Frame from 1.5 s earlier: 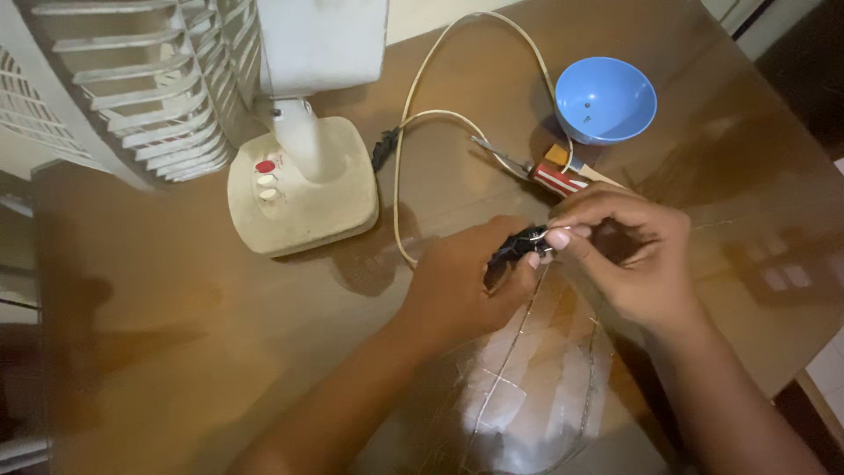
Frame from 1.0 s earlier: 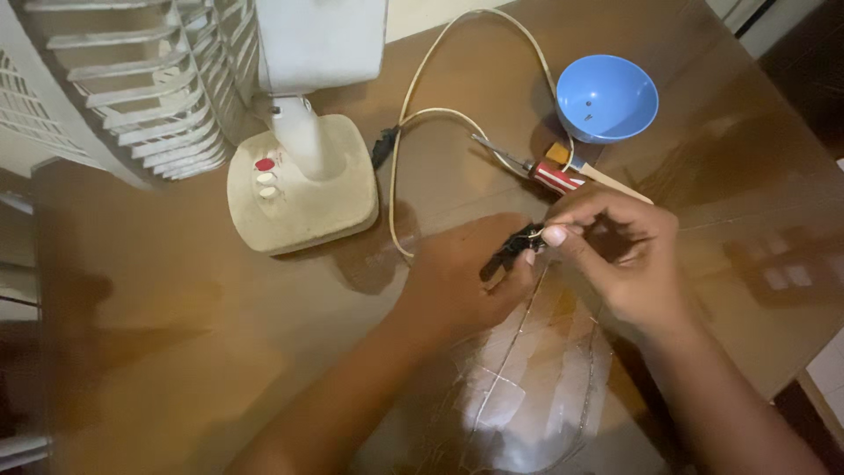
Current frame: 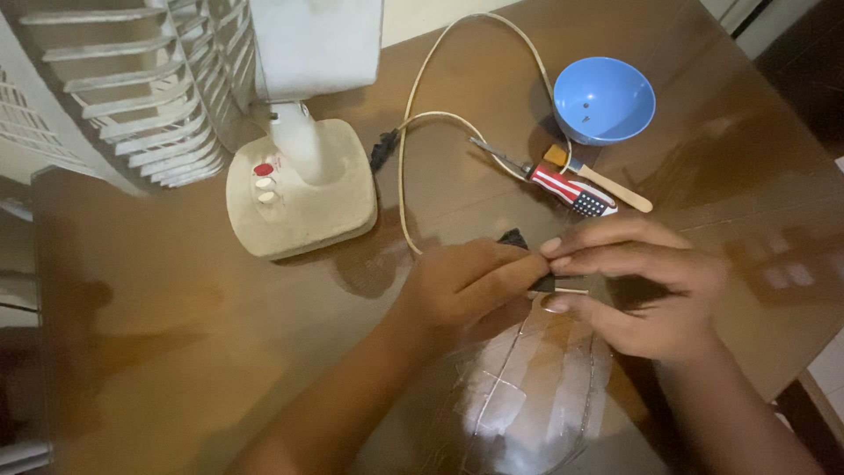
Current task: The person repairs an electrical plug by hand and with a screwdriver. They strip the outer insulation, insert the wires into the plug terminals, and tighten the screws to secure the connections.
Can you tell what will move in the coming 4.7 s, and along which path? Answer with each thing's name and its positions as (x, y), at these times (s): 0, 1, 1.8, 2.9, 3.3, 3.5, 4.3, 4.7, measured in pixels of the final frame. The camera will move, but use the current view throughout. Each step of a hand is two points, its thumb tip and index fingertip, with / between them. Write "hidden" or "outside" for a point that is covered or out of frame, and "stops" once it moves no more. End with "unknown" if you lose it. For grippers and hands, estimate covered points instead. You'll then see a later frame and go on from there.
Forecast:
black electrical plug with cord: (542, 281) (542, 305) (543, 284) (524, 247) (520, 245) (520, 243) (523, 235) (518, 235)
left hand: (526, 293)/(542, 263) (547, 283)/(555, 271) (535, 272)/(550, 253) (544, 266)/(538, 233) (538, 266)/(532, 241) (533, 267)/(520, 251) (526, 245)/(506, 242) (518, 243)/(496, 243)
right hand: (551, 296)/(566, 261) (554, 307)/(569, 286) (550, 294)/(568, 273) (548, 244)/(546, 224) (544, 243)/(542, 228) (544, 240)/(542, 226) (542, 232)/(539, 219) (536, 234)/(536, 216)

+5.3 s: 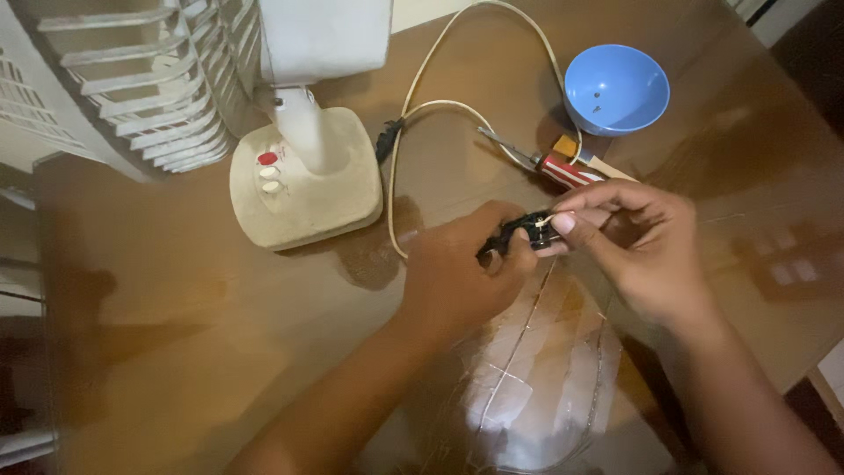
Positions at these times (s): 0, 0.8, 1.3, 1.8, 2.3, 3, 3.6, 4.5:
left hand: (526, 235)/(519, 214) (528, 226)/(529, 222) (521, 217)/(526, 221) (543, 250)/(517, 211) (557, 262)/(536, 207) (536, 255)/(533, 204) (548, 255)/(543, 207) (544, 258)/(540, 219)
right hand: (562, 219)/(560, 208) (561, 224)/(565, 224) (559, 228)/(572, 232) (562, 228)/(570, 232) (566, 229)/(575, 233) (567, 225)/(574, 227) (568, 227)/(576, 217) (572, 237)/(581, 229)

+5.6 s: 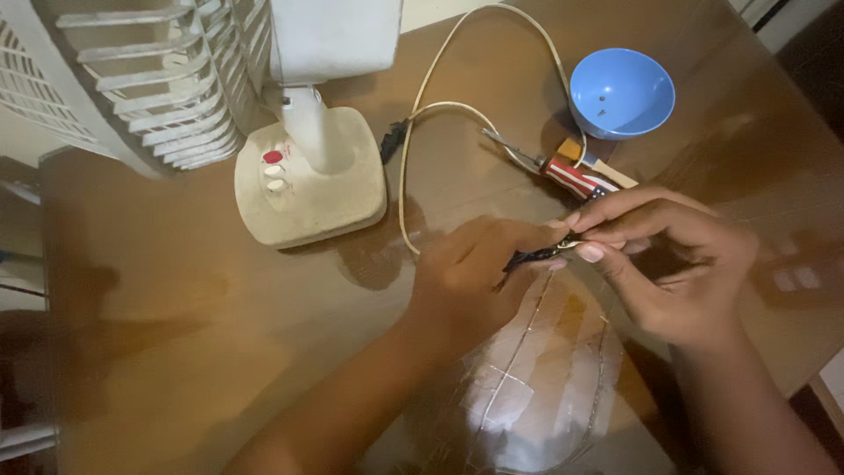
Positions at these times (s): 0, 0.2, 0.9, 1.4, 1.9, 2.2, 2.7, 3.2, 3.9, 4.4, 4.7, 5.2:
black electrical plug with cord: (545, 251) (544, 246) (552, 236) (574, 235) (601, 201) (578, 171) (544, 162) (541, 156) (561, 165) (564, 168) (566, 177) (570, 194)
left hand: (559, 265)/(547, 234) (561, 262)/(548, 231) (558, 255)/(556, 210) (578, 246)/(572, 213) (622, 229)/(622, 161) (602, 176)/(588, 152) (561, 161)/(554, 140) (552, 154)/(549, 136) (566, 146)/(572, 134) (567, 189)/(566, 127) (570, 199)/(567, 151) (565, 224)/(559, 187)
right hand: (581, 238)/(594, 239) (583, 236)/(595, 236) (591, 231)/(606, 233) (617, 228)/(638, 235) (643, 199)/(668, 204) (627, 180)/(643, 181) (581, 172)/(578, 173) (580, 166)/(583, 159) (596, 161)/(595, 153) (611, 160)/(616, 155) (618, 164)/(618, 156) (626, 177)/(624, 159)

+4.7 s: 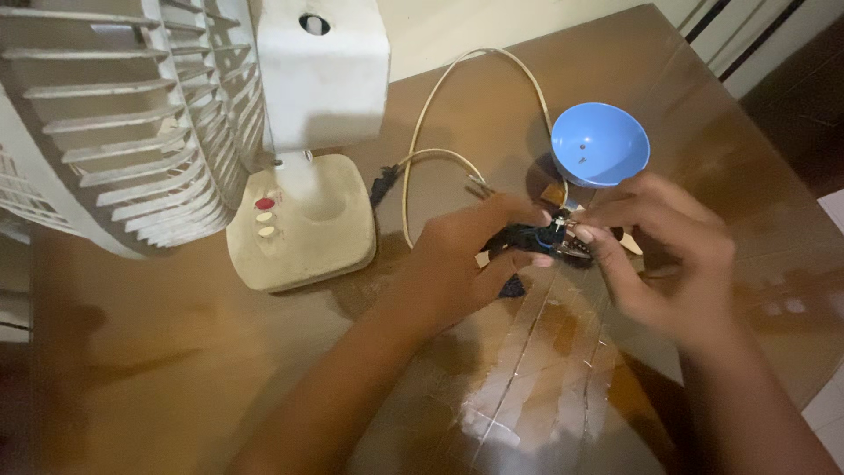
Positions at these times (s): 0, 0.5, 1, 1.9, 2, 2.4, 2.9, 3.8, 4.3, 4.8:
black electrical plug with cord: (542, 237) (545, 255) (544, 254) (545, 250) (546, 249) (533, 232) (537, 234) (538, 238) (535, 227) (531, 229)
left hand: (545, 260)/(542, 214) (541, 285)/(535, 248) (538, 280)/(539, 232) (550, 276)/(557, 210) (549, 274)/(556, 214) (531, 252)/(536, 217) (546, 254)/(543, 208) (532, 257)/(540, 210) (533, 254)/(539, 203) (519, 242)/(532, 211)
right hand: (590, 227)/(590, 220) (597, 242)/(594, 226) (595, 242)/(590, 225) (600, 243)/(595, 226) (599, 243)/(597, 227) (607, 232)/(610, 203) (592, 231)/(591, 225) (579, 239)/(579, 235) (583, 230)/(584, 225) (573, 237)/(573, 228)

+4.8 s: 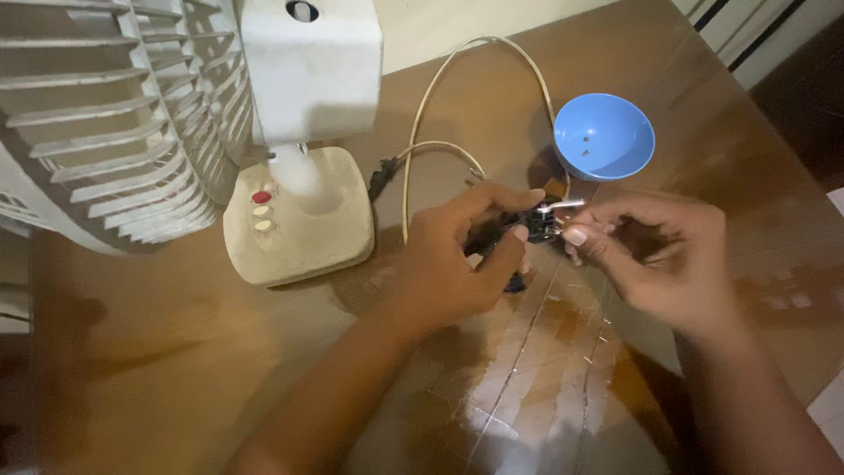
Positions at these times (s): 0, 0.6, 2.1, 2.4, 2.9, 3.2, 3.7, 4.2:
left hand: (519, 236)/(534, 204) (520, 227)/(531, 190) (527, 233)/(522, 199) (528, 243)/(521, 210) (534, 244)/(537, 203) (535, 245)/(535, 208) (536, 240)/(530, 206) (540, 240)/(534, 208)
right hand: (576, 232)/(575, 222) (567, 221)/(572, 215) (566, 215)/(558, 192) (560, 217)/(561, 202) (560, 226)/(564, 216) (564, 227)/(566, 215) (568, 226)/(569, 214) (575, 225)/(573, 212)

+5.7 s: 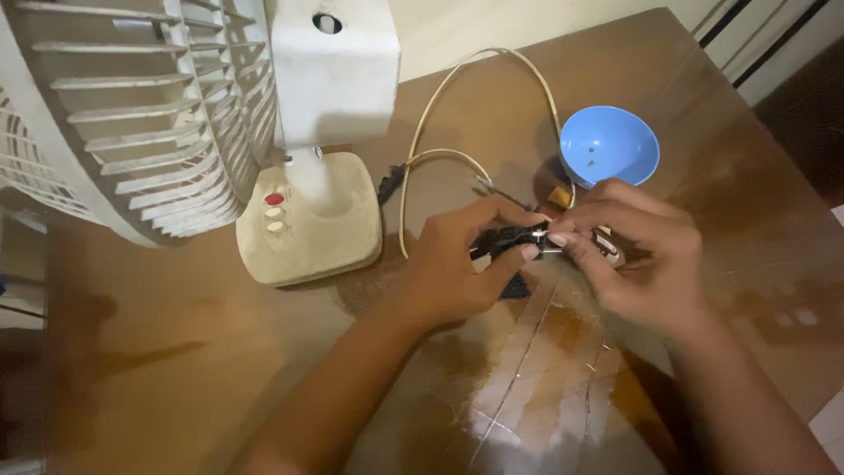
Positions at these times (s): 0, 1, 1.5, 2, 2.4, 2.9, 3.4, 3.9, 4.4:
black electrical plug with cord: (525, 237) (522, 237) (511, 236) (510, 231) (515, 231) (520, 246) (518, 242) (488, 215) (482, 215)
left hand: (529, 250)/(531, 224) (530, 252)/(535, 218) (526, 249)/(528, 219) (525, 245)/(527, 210) (519, 242)/(526, 210) (519, 257)/(518, 231) (517, 251)/(525, 224) (497, 226)/(490, 195) (495, 225)/(494, 197)
right hand: (565, 235)/(561, 225) (551, 235)/(552, 214) (542, 233)/(543, 223) (535, 230)/(536, 222) (542, 254)/(549, 216) (548, 265)/(561, 234) (558, 257)/(563, 235) (549, 215)/(545, 194) (519, 309)/(507, 280)

